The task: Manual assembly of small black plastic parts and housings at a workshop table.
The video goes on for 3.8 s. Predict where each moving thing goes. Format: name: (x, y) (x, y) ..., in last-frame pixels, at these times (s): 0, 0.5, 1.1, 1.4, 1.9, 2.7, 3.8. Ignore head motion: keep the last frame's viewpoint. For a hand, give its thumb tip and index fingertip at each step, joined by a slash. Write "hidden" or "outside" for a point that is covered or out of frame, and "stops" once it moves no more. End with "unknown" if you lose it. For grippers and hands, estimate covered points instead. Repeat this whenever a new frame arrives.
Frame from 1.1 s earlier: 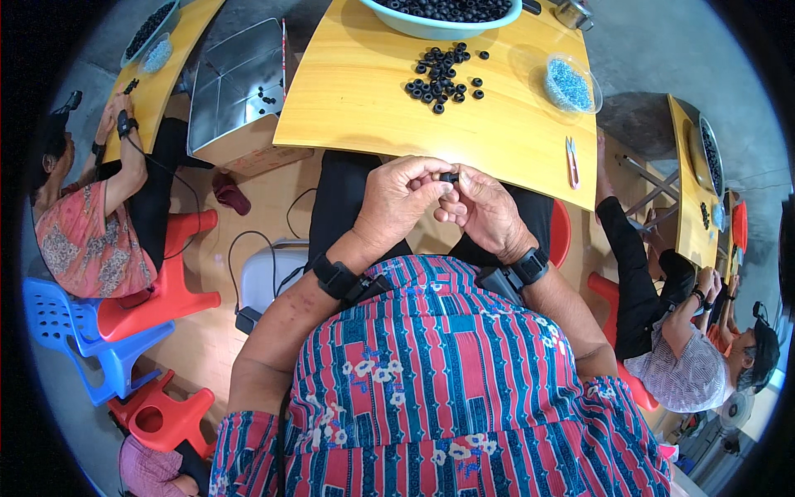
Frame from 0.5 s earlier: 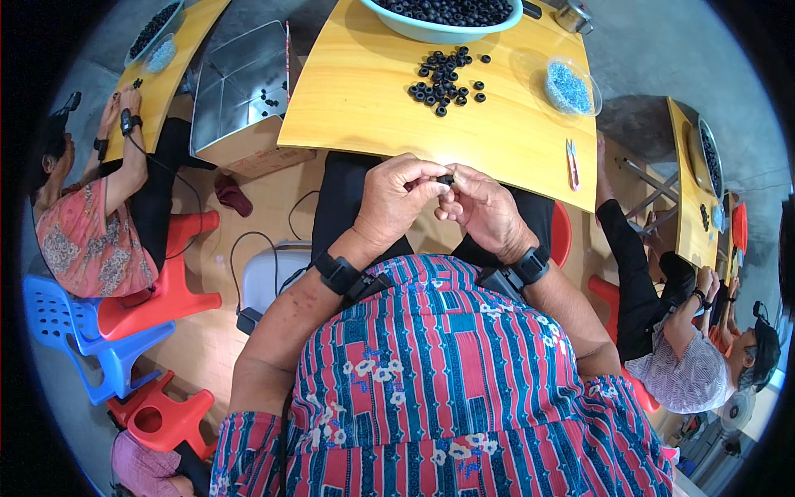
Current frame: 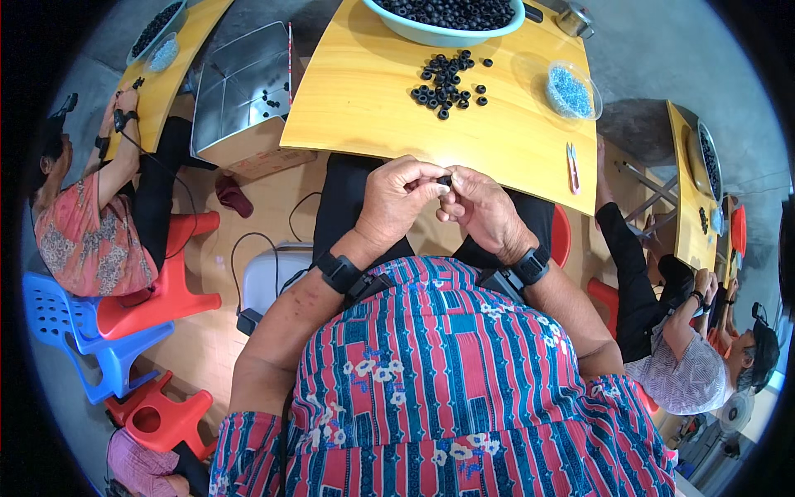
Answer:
right hand: (456, 173)/(441, 183) (450, 184)/(435, 185) (464, 171)/(445, 179) (463, 176)/(448, 181) (458, 175)/(451, 175) (455, 174)/(451, 176) (452, 196)/(446, 180)

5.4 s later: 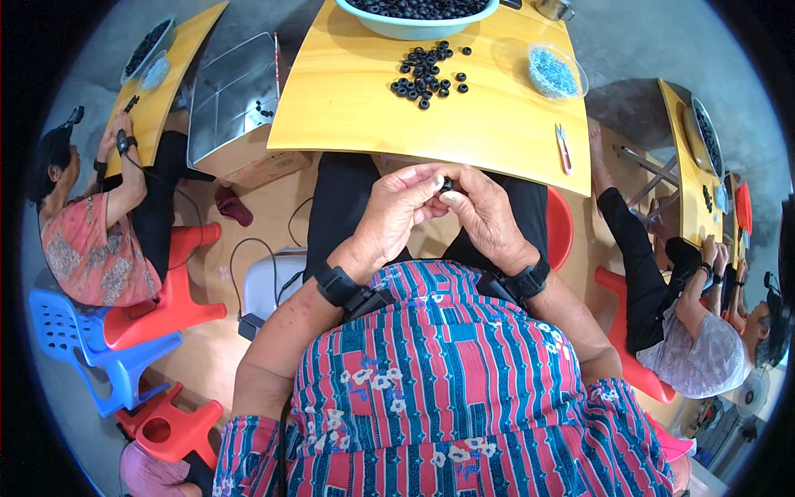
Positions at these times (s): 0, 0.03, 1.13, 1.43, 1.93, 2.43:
left hand: (434, 177)/(447, 169) (434, 176)/(447, 169) (455, 199)/(452, 173) (458, 198)/(454, 175) (461, 197)/(458, 175) (448, 197)/(450, 179)
right hand: (442, 195)/(437, 174) (442, 195)/(437, 173) (450, 193)/(443, 179) (452, 192)/(445, 182) (455, 193)/(446, 183) (473, 183)/(445, 188)

